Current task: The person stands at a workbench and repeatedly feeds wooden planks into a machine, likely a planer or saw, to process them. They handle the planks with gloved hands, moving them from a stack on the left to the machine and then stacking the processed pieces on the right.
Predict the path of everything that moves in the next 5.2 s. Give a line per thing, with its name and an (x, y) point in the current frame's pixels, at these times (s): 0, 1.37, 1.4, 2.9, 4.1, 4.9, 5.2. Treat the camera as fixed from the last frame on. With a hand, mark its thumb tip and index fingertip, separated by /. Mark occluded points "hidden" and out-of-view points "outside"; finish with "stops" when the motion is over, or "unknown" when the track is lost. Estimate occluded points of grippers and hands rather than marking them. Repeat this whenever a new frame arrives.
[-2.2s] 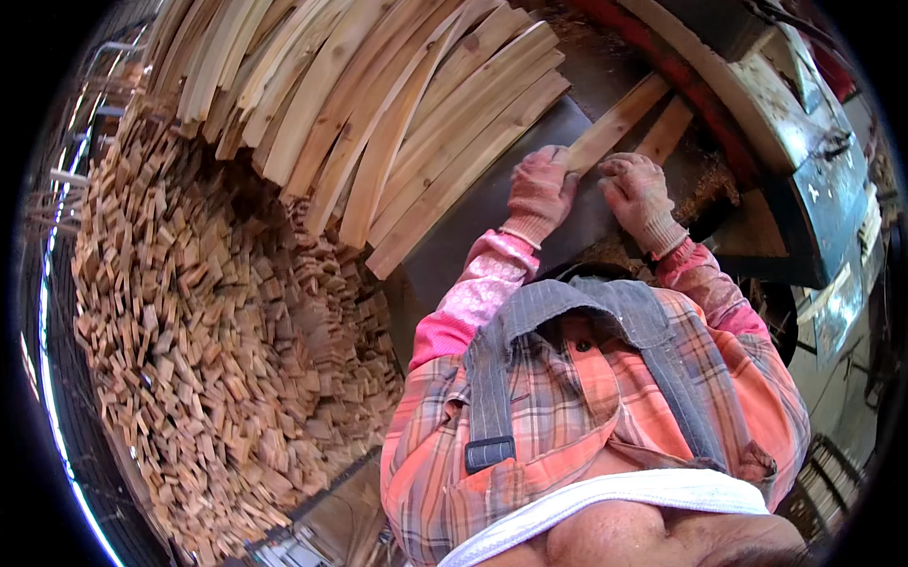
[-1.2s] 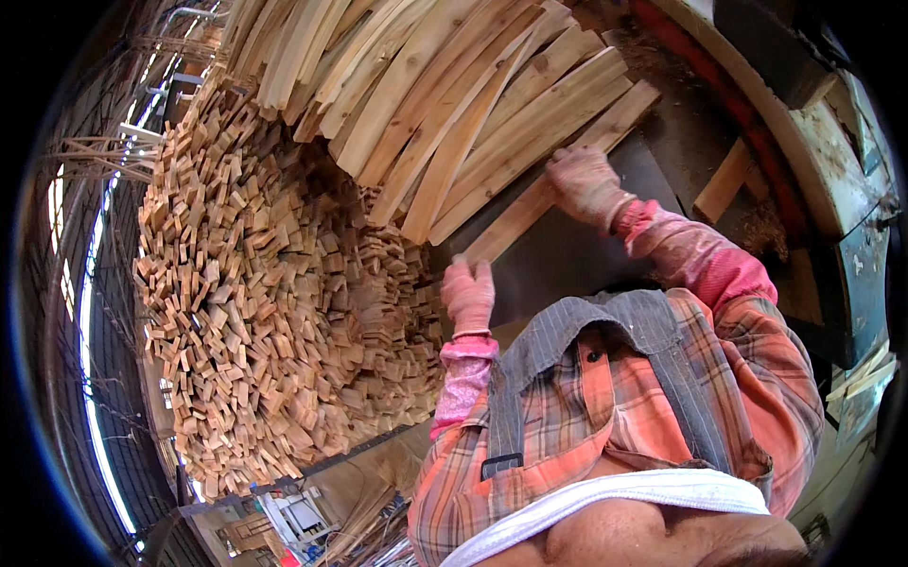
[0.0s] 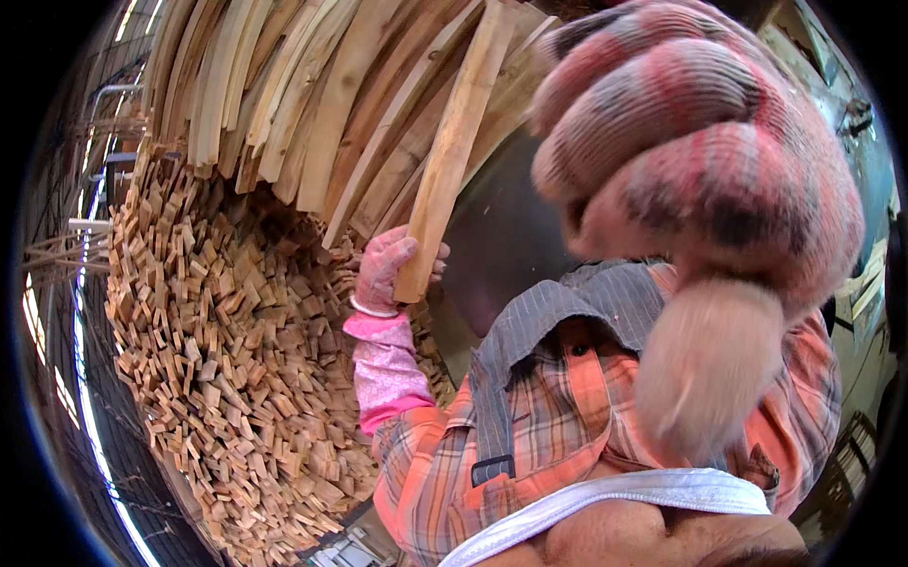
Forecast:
wooden plank: (457, 142) (635, 141) (636, 139) (663, 116) hidden hidden hidden
wooden plank: hidden (422, 95) (417, 88) (518, 161) (653, 148) stops
wooden plank: hidden hidden hidden (483, 152) (551, 153) (652, 122) (652, 122)
wooden plank: hidden hidden hidden (424, 136) (436, 124) (517, 174) (564, 178)
left hand: (412, 239)/(432, 233) (372, 192)/(343, 161) (380, 191)/(349, 161) (504, 223)/(485, 198) (396, 218)/(356, 203) (501, 245)/(478, 229) (407, 189)/(387, 164)
right hand: (614, 373)/(592, 301) (627, 109)/(636, 106) (630, 106)/(638, 102) (560, 158)/(550, 135) (545, 151)/(548, 137) (536, 163)/(520, 134) (571, 151)/(579, 143)

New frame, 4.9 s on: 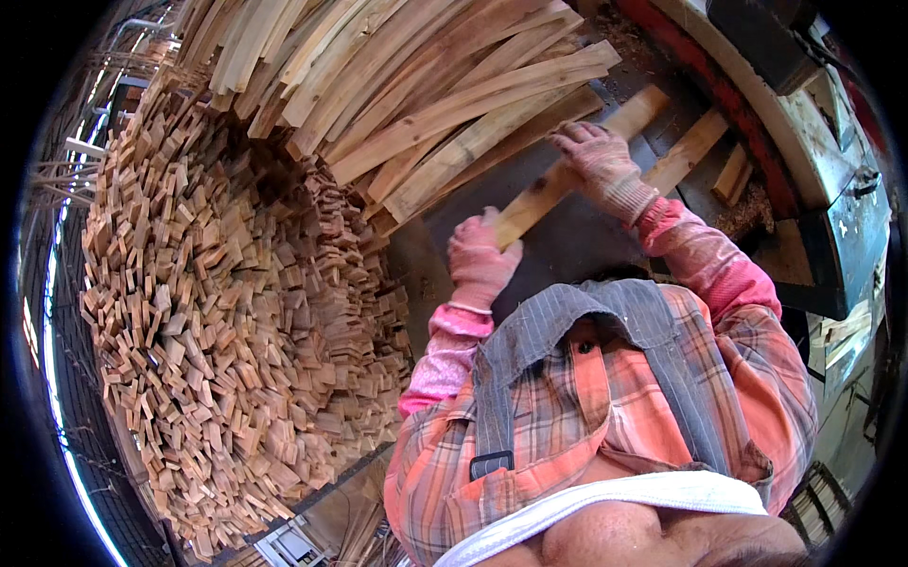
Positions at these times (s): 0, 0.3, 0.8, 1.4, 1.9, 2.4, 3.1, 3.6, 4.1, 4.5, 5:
wooden plank: (575, 167) (606, 184) (664, 185) (723, 165) (723, 165) hidden hidden hidden hidden hidden hidden
wooden plank: (475, 106) (475, 106) (541, 106) (641, 171) (699, 158) (699, 158) (699, 158) hidden hidden hidden hidden
wooden plank: hidden hidden hidden (540, 106) (605, 143) (650, 173) (691, 164) (691, 164) hidden hidden hidden
wooden plank: hidden hidden hidden (473, 98) (473, 98) (481, 87) (611, 167) (649, 181) (687, 168) (687, 168) hidden
wooden plank: hidden hidden hidden hidden (506, 116) (506, 116) (506, 116) (507, 122) (526, 118) (606, 171) (663, 166)
wooden plank: hidden hidden hidden hidden (536, 126) (536, 126) (536, 126) (536, 126) (536, 126) (536, 126) (526, 153)
left hand: (516, 243)/(497, 223) (434, 168)/(420, 138) (442, 192)/(426, 150) (457, 191)/(429, 150) (521, 205)/(518, 197) (428, 156)/(399, 129) (516, 177)/(486, 149) (438, 206)/(403, 193) (471, 207)/(442, 179) (508, 228)/(480, 198) (462, 251)/(449, 246)
right hand: (568, 170)/(559, 139) (600, 166)/(607, 161) (666, 142)/(670, 133) (642, 150)/(647, 142) (624, 150)/(621, 121) (662, 142)/(663, 131) (617, 154)/(620, 139) (672, 129)/(677, 119) (636, 123)/(632, 101) (600, 160)/(601, 152) (648, 136)/(646, 123)

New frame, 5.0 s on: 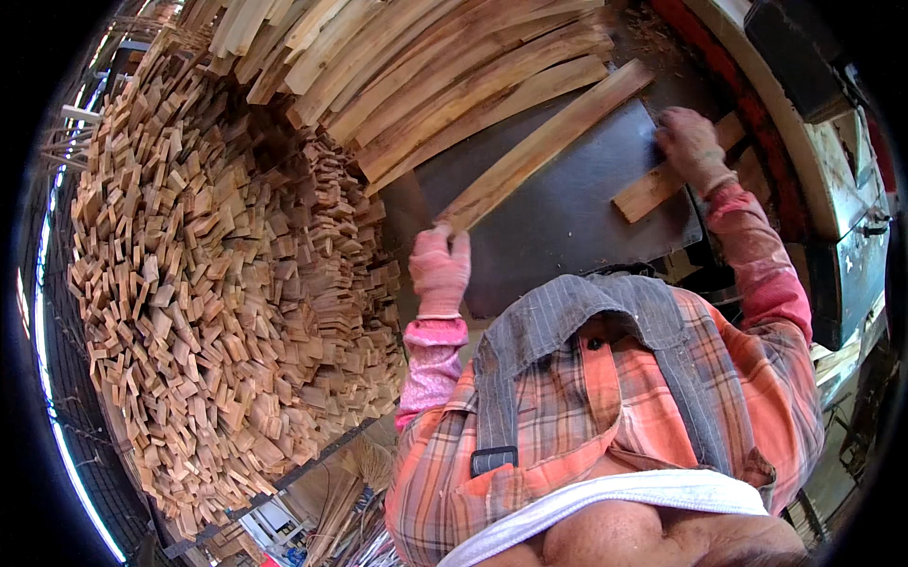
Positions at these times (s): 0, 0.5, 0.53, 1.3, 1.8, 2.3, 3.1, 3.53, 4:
wooden plank: (678, 170) (721, 150) (721, 150) hidden hidden hidden hidden hidden hidden
wooden plank: (546, 145) (614, 148) (626, 150) (737, 161) hidden hidden hidden hidden hidden
wooden plank: (480, 95) (492, 82) (493, 80) (641, 169) (641, 158) (681, 188) (737, 168) hidden hidden
wooden plank: hidden hidden hidden (576, 126) (582, 149) (603, 139) (683, 157) (739, 164) (739, 164)
tapered wooden plank: (490, 116) (490, 116) (490, 116) (490, 116) (490, 116) (490, 116) (498, 113) (548, 134) (645, 164)
left hand: (462, 235)/(449, 229) (417, 162)/(388, 129) (417, 162)/(388, 128) (475, 197)/(468, 184) (516, 181)/(505, 169) (528, 215)/(519, 174) (386, 175)/(361, 177) (441, 210)/(428, 205) (348, 140)/(318, 134)
right hand: (665, 136)/(664, 123) (610, 137)/(613, 130) (620, 136)/(622, 128) (647, 143)/(656, 145) (654, 118)/(664, 119) (698, 130)/(706, 128) (659, 146)/(664, 137) (528, 134)/(525, 116) (652, 137)/(657, 133)

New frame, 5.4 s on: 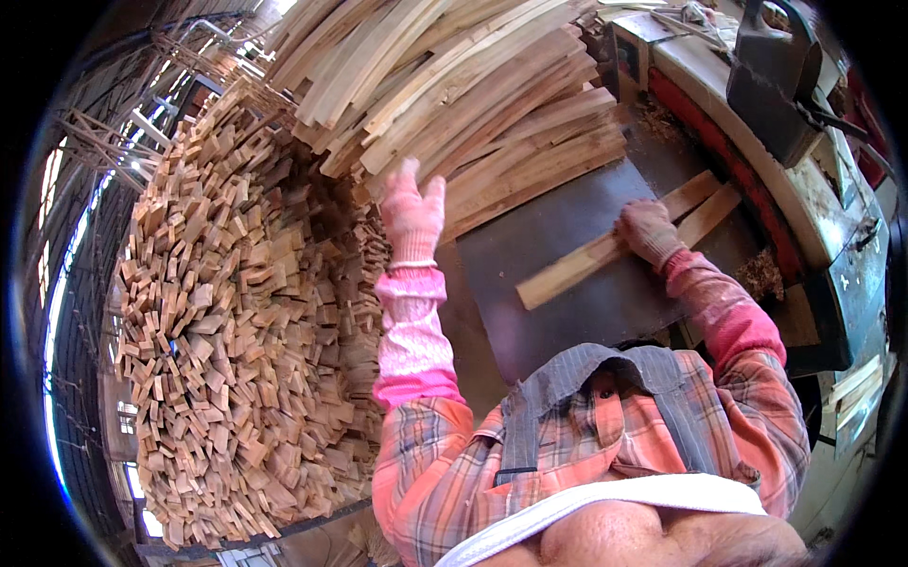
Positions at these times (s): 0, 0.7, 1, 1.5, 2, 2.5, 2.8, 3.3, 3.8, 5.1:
wooden plank: (617, 241) (660, 245) (681, 238) (723, 221) (723, 221) hidden hidden hidden hidden hidden
wooden plank: hidden hidden (586, 179) (591, 249) (643, 250) (682, 250) (709, 223) (709, 223) (709, 223) hidden
wooden plank: hidden hidden hidden (592, 191) (591, 204) (581, 209) (599, 230) (660, 246) (661, 248) (735, 223)
wooden plank: hidden hidden hidden hidden (585, 195) (585, 195) (585, 195) (591, 193) (603, 199) (651, 265)
wooden plank: hidden hidden hidden hidden hidden hidden hidden hidden (587, 219) (560, 219)
left hand: (440, 180)/(412, 162) (453, 118)/(419, 105) (518, 191)/(487, 158) (533, 221)/(512, 198) (531, 223)/(513, 210) (489, 248)/(445, 234) (516, 285)/(494, 276) (512, 258)/(488, 218) (490, 234)/(493, 230) (461, 278)/(458, 252)
right hand: (619, 229)/(632, 227) (689, 199)/(695, 197) (686, 207)/(693, 204) (661, 232)/(657, 220) (643, 233)/(648, 231) (684, 211)/(685, 202) (610, 236)/(605, 212) (659, 228)/(665, 224) (659, 218)/(669, 218) (662, 223)/(674, 223)

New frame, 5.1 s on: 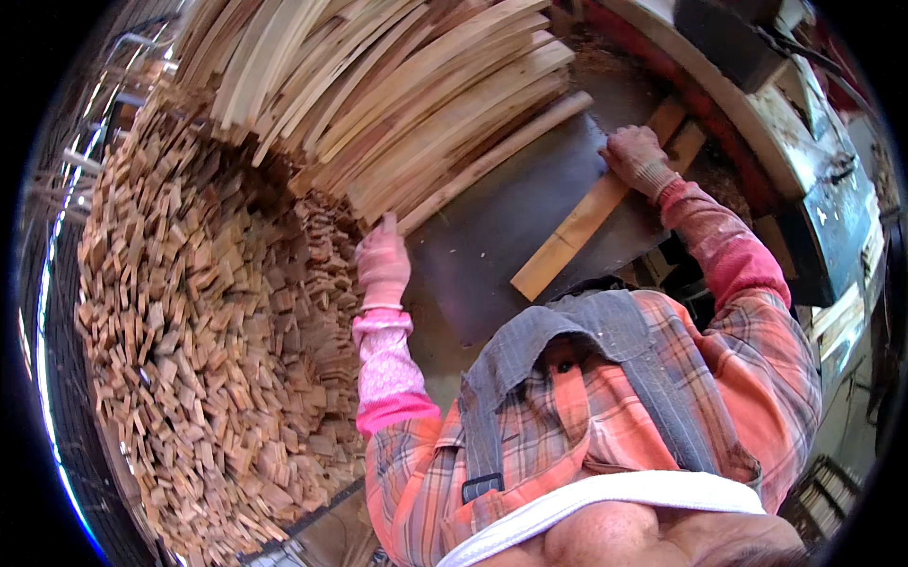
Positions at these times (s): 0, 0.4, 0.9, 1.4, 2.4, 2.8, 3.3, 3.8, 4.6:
wooden plank: (596, 203) (626, 183) (637, 164) (677, 121) (677, 121) hidden hidden hidden hidden
wooden plank: (494, 163) (516, 156) (540, 164) (597, 172) (673, 144) hidden hidden hidden hidden
wooden plank: hidden hidden (461, 114) (467, 114) (615, 181) (636, 179) (668, 157) hidden hidden
wooden plank: hidden hidden hidden hidden (475, 130) (496, 133) (564, 166) (636, 176) (686, 153)
wooden plank: hidden hidden hidden (425, 64) (425, 64) (425, 64) (425, 64) (450, 62) (612, 186)
left hand: (398, 242)/(390, 216) (435, 219)/(437, 209) (461, 223)/(465, 214) (404, 192)/(369, 159) (412, 200)/(381, 163) (437, 200)/(426, 184) (456, 145)/(431, 120) (403, 155)/(374, 129) (379, 146)/(357, 131)
right hand: (607, 155)/(620, 153) (577, 194)/(574, 184) (615, 141)/(619, 139) (589, 156)/(602, 155) (614, 155)/(618, 147) (641, 141)/(645, 134) (563, 171)/(561, 150) (642, 143)/(644, 127) (608, 162)/(617, 156)

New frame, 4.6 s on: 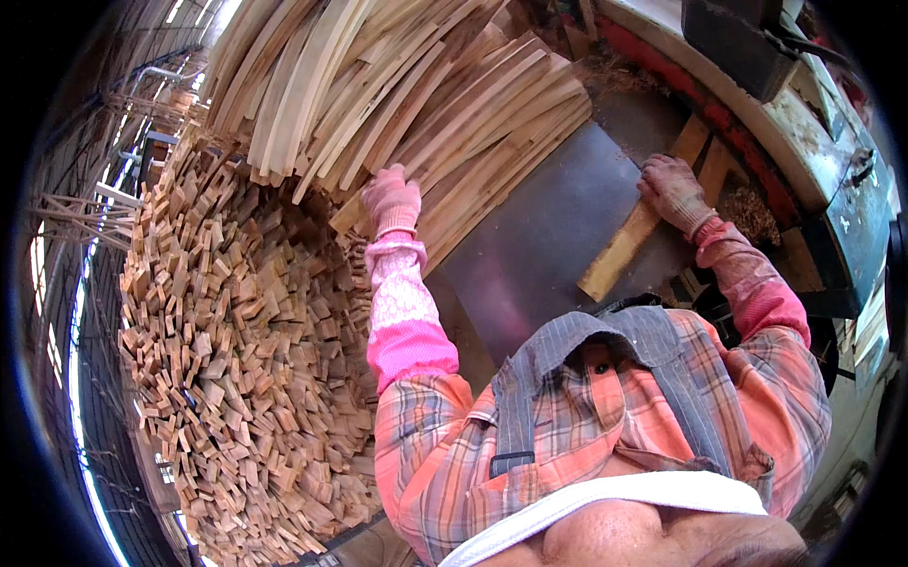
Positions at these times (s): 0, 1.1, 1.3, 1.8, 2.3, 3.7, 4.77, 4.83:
wooden plank: (643, 213) (719, 196) (719, 196) hidden hidden hidden hidden hidden
wooden plank: (468, 120) (618, 180) (624, 208) (675, 234) (719, 194) hidden hidden hidden
wooden plank: hidden hidden hidden (532, 178) (594, 203) (642, 227) (704, 183) (704, 183)
wooden plank: hidden hidden hidden (477, 148) (477, 148) (493, 122) (599, 199) (602, 199)
left hand: (418, 180)/(396, 166) (570, 260)/(551, 226) (518, 229)/(480, 187) (511, 250)/(483, 222) (525, 225)/(503, 199) (427, 171)/(409, 154) (517, 185)/(502, 169) (489, 180)/(471, 160)
right hand: (639, 185)/(648, 179) (593, 201)/(587, 184) (623, 193)/(632, 189) (677, 167)/(682, 161) (570, 202)/(579, 195) (650, 190)/(660, 188) (584, 194)/(588, 184) (593, 194)/(598, 187)

